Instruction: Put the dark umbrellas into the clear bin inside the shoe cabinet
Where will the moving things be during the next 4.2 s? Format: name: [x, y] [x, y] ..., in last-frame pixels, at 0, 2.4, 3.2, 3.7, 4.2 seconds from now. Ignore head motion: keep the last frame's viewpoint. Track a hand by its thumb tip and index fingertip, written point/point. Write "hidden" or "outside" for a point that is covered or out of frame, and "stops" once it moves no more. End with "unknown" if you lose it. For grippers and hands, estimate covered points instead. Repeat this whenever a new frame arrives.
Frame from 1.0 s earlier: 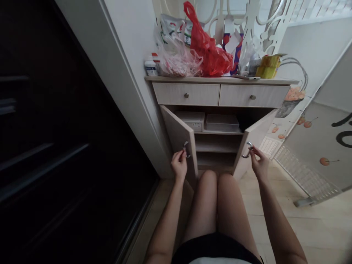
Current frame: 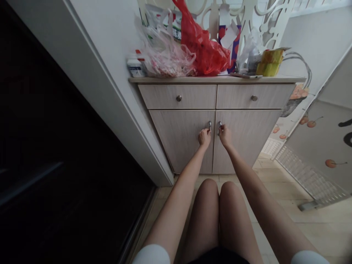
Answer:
left cabinet door: [185, 141] [185, 142] [168, 161] [144, 164] [132, 164]
right cabinet door: [245, 141] hidden [265, 159] [292, 165] [299, 166]
left hand: [210, 132]/[210, 131] [210, 133]/[210, 134] [162, 173]/[163, 172] [119, 186]/[117, 186] [97, 192]/[98, 187]

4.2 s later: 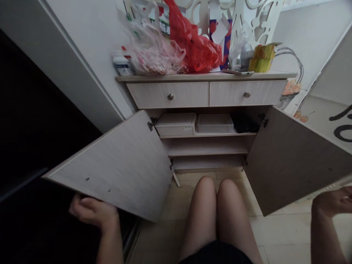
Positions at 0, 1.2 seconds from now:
left cabinet door: [124, 167] [117, 163]
left hand: [86, 198]/[87, 192] [202, 133]/[203, 134]
right hand: outside/[348, 172] [237, 132]/[237, 133]

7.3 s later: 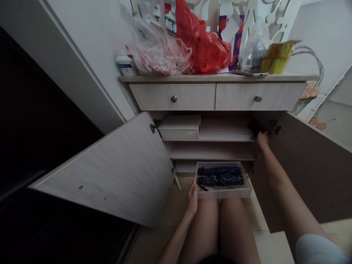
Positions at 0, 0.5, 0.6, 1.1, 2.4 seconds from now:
black folded umbrella: [255, 128] [249, 132] [243, 136] [226, 178] [222, 181]
right hand: [254, 137]/[260, 134] [255, 138]/[256, 136] [252, 142]/[252, 142] [246, 178]/[246, 175] [245, 173]/[237, 172]

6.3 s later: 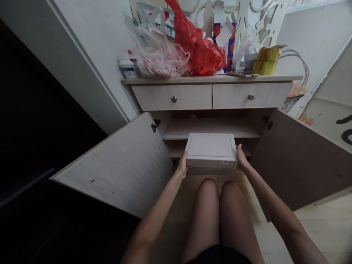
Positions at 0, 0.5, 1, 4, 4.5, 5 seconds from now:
left cabinet door: [127, 165] [127, 165] [127, 165] [127, 165] [136, 165] [146, 164]
right cabinet door: [300, 164] [300, 164] [300, 164] [300, 164] [300, 164] [287, 161]
white box-shaped lid: [211, 150] [212, 134] [211, 130] [211, 120] stops
left hand: [186, 151]/[191, 154] [199, 144]/[195, 137] [198, 138]/[195, 138] [186, 154]/[187, 152] unknown

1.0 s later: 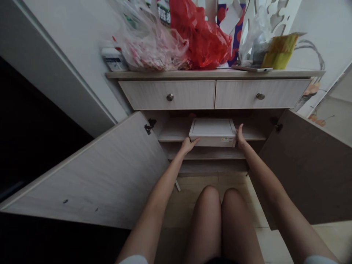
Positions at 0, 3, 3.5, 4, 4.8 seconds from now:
left cabinet door: [107, 176] [107, 176] [123, 175] [137, 174] [180, 155]
right cabinet door: [311, 170] [311, 170] [311, 170] [297, 168] [249, 150]
white box-shaped lid: [213, 132] [213, 121] [213, 121] [213, 121] hidden
left hand: [199, 140]/[194, 141] [185, 159]/[185, 156] unknown
right hand: [243, 124]/[230, 124] [264, 171]/[268, 164] unknown

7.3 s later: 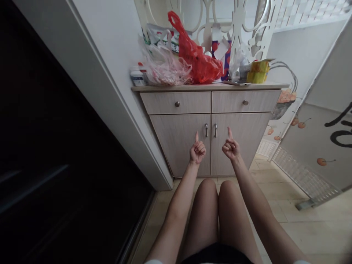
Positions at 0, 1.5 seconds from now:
left hand: [198, 141]/[197, 132] [203, 144]/[204, 143]
right hand: [227, 140]/[226, 128] [219, 140]/[219, 140]

